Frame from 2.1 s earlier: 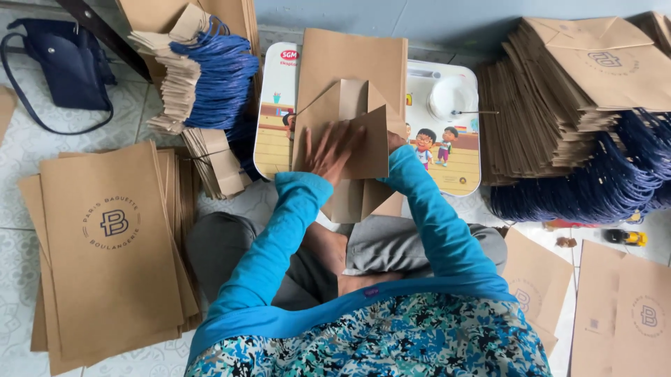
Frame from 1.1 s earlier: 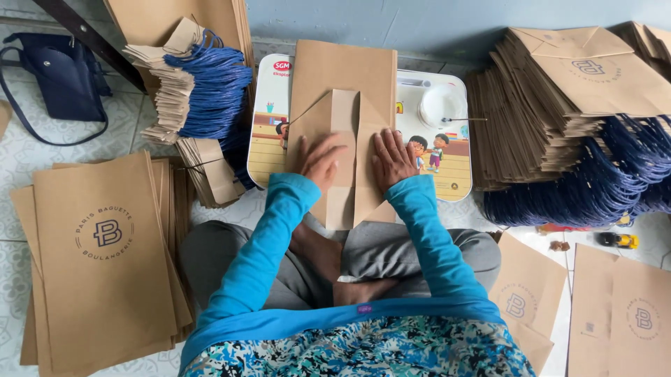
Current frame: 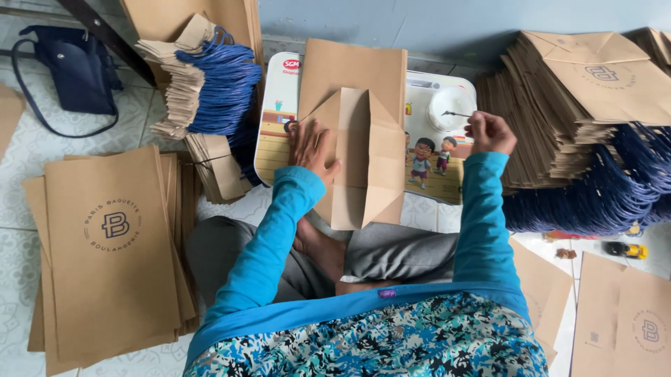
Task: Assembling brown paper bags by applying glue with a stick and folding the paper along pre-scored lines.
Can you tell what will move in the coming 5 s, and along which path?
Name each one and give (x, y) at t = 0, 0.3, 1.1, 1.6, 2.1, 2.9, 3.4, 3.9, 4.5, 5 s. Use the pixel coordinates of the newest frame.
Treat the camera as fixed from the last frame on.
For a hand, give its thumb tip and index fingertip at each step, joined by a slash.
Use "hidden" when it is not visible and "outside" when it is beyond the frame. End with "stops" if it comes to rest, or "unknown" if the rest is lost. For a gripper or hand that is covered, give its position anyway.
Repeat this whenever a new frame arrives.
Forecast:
thin glue applicator stick: (461, 115) (373, 141) (337, 141) (363, 159) (360, 157) (420, 132) (456, 118) (464, 120) hidden hidden
left hand: (340, 162)/(329, 130) (328, 152)/(326, 122) (327, 146)/(325, 123) (329, 152)/(327, 130) (333, 159)/(333, 136) stops
right hand: (478, 114)/(477, 113) (388, 139)/(390, 137) (344, 139)/(340, 136) (368, 155)/(366, 156) (360, 151)/(366, 153) (363, 160)/(366, 169) (465, 110)/(468, 113) (481, 110)/(478, 116) (364, 128)/(372, 128) (363, 141)/(368, 144)

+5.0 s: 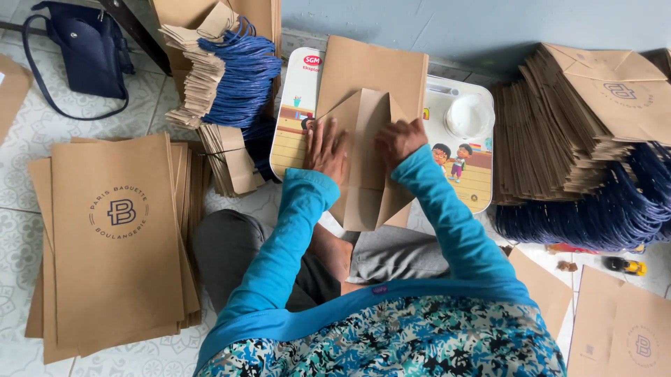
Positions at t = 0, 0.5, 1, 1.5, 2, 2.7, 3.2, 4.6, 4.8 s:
thin glue applicator stick: hidden hidden (478, 124) (478, 124) (470, 122) (456, 108) (370, 102) (353, 118) (371, 100)
left hand: (345, 153)/(346, 130) (345, 153)/(346, 129) (341, 133)/(344, 112) (345, 125)/(349, 101) (331, 141)/(326, 116) (350, 146)/(349, 130) (351, 144)/(349, 131) (350, 144)/(350, 139) (349, 144)/(350, 139)
right hand: (375, 138)/(380, 140) (484, 115)/(493, 103) (385, 151)/(392, 119) (377, 123)/(374, 90) (464, 133)/(473, 127) (464, 117)/(468, 115) (383, 109)/(381, 105) (361, 124)/(360, 124) (382, 110)/(379, 107)

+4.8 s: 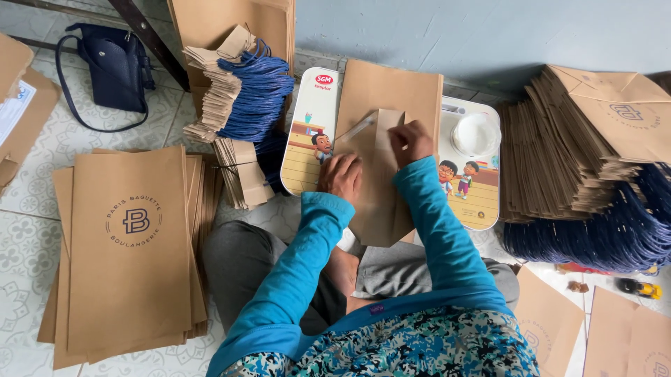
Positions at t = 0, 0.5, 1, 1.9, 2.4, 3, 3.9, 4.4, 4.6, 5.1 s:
brown paper bag: (387, 149) (386, 150) (386, 150) (387, 151) (387, 150) (386, 148) (384, 137) (382, 131) stops
thin glue applicator stick: (384, 127) (399, 122) (415, 121) (417, 129) (424, 137) (431, 146) (483, 135) (475, 141) (485, 142) (440, 190)
left hand: (360, 168)/(361, 162) (361, 167)/(362, 160) (361, 168)/(362, 161) (361, 169)/(363, 160) (360, 168)/(362, 160) (360, 165)/(363, 158) (348, 154)/(358, 145) (346, 151)/(357, 139) (355, 156)/(357, 138) (354, 159)/(354, 136)
right hand: (394, 135)/(390, 132) (403, 133)/(403, 133) (425, 133)/(424, 128) (428, 132)/(427, 131) (431, 140)/(431, 139) (442, 151)/(442, 152) (492, 138)/(490, 136) (486, 146)/(485, 143) (500, 152)/(498, 149) (449, 198)/(451, 195)

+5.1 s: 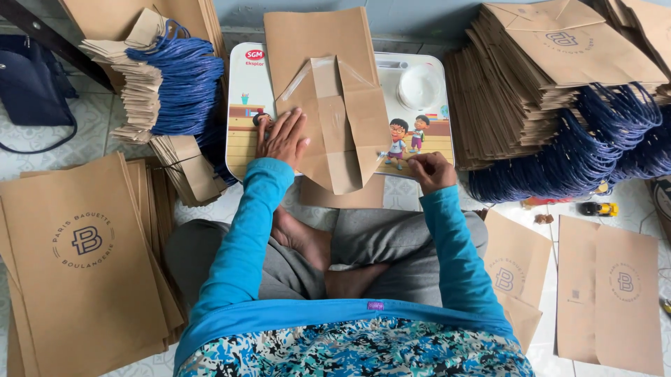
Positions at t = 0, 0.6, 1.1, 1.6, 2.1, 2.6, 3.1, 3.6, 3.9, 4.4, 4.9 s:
thin glue applicator stick: (396, 157) (403, 152) (397, 155) (360, 187) (354, 197) (362, 197) (366, 194) (337, 173) (328, 178) (319, 167) (317, 163)
left hand: (308, 139)/(303, 116) (309, 139)/(304, 117) (309, 140)/(304, 117) (310, 139)/(306, 116) (311, 139)/(307, 115) (311, 139)/(308, 115) (312, 138)/(308, 115) (309, 138)/(314, 121) stops
right hand: (409, 162)/(411, 159) (417, 158)/(417, 155) (411, 160)/(411, 158) (375, 191)/(373, 190) (368, 206)/(365, 205) (376, 206)/(374, 204) (382, 204)/(376, 203) (354, 176)/(351, 176) (344, 177)/(342, 179) (331, 162)/(330, 165) (329, 159)/(329, 161)

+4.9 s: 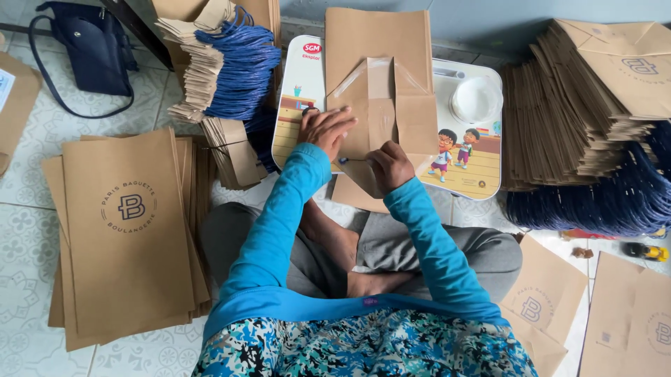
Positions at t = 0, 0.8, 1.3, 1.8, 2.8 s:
thin glue applicator stick: (355, 160) (468, 115) (487, 100) stops
left hand: (345, 133)/(356, 122) (343, 130)/(349, 121) (335, 100)/(318, 84) (334, 112)/(335, 85) (331, 116)/(343, 115)
right hand: (368, 157)/(368, 159) (472, 109)/(476, 101) (411, 97)/(411, 59) (411, 110)/(411, 85) (354, 121)/(355, 96)

